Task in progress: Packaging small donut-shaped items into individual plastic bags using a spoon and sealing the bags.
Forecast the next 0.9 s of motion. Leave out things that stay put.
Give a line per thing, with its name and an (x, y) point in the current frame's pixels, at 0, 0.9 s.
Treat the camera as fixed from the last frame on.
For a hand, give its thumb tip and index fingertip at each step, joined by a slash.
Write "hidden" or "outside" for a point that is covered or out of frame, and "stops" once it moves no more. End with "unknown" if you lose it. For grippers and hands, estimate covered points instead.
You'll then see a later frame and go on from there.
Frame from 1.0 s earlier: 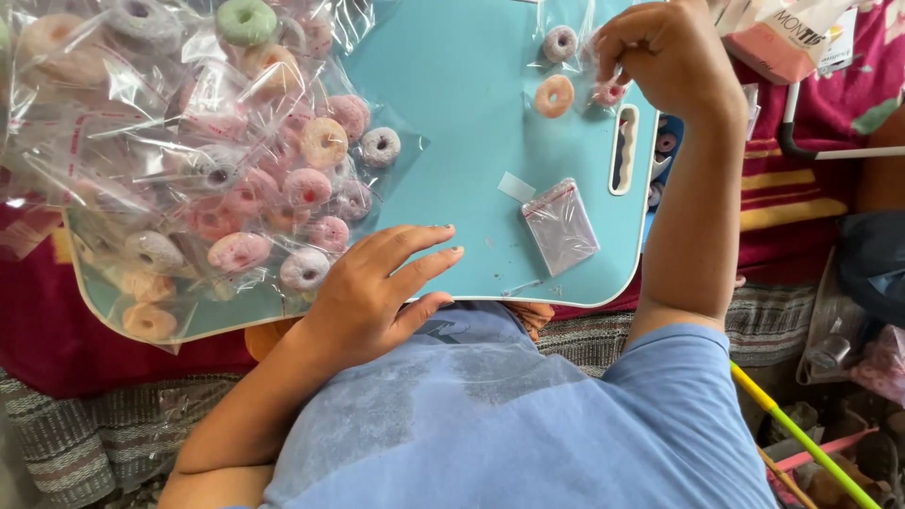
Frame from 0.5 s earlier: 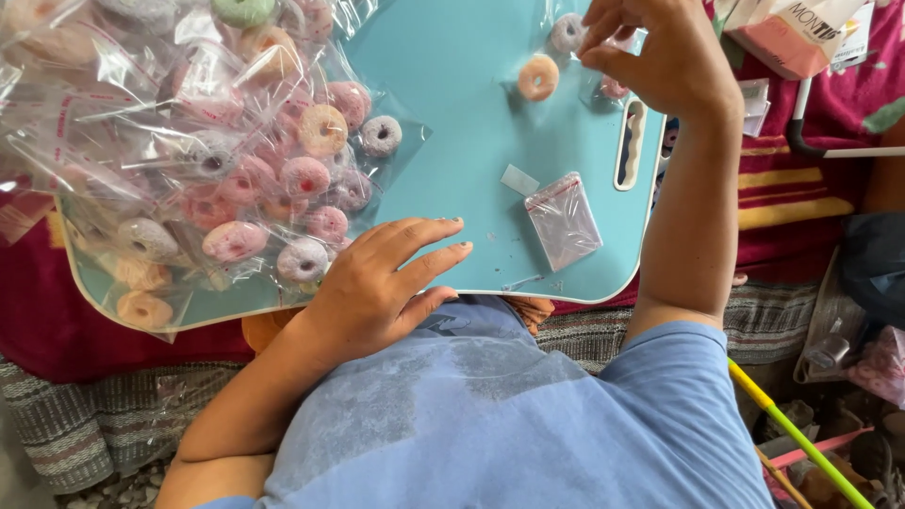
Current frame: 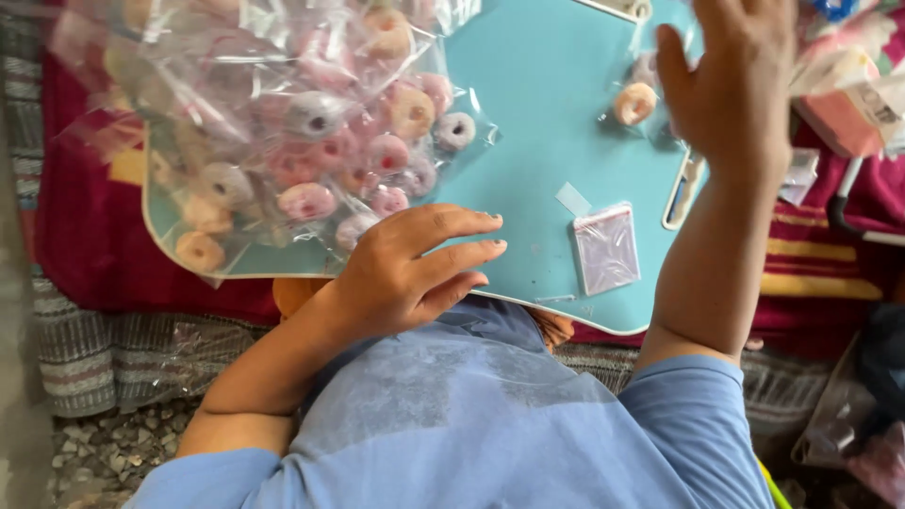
left hand: (481, 271)/(497, 248) (543, 118)/(503, 26)
right hand: (641, 33)/outside (618, 5)/(615, 11)

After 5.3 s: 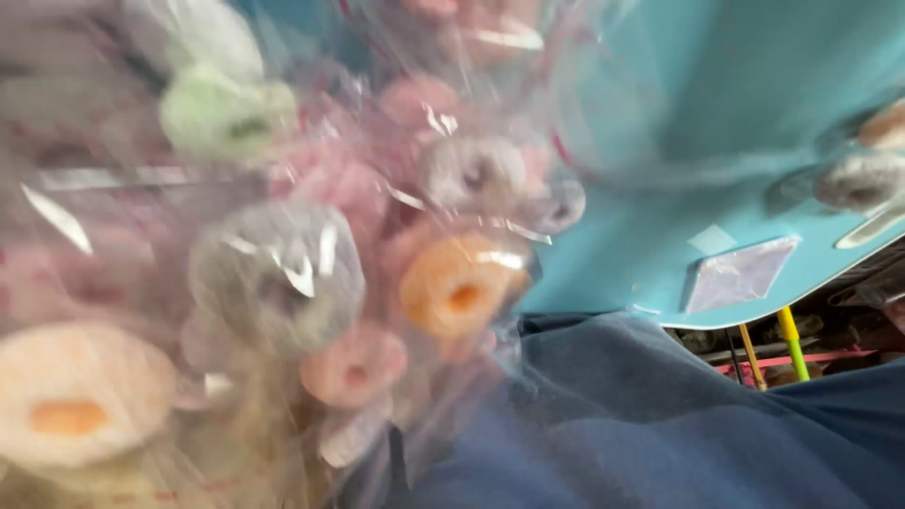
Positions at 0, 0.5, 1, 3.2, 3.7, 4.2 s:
bagged pink donut: hidden hidden hidden (848, 499) (887, 508) hidden

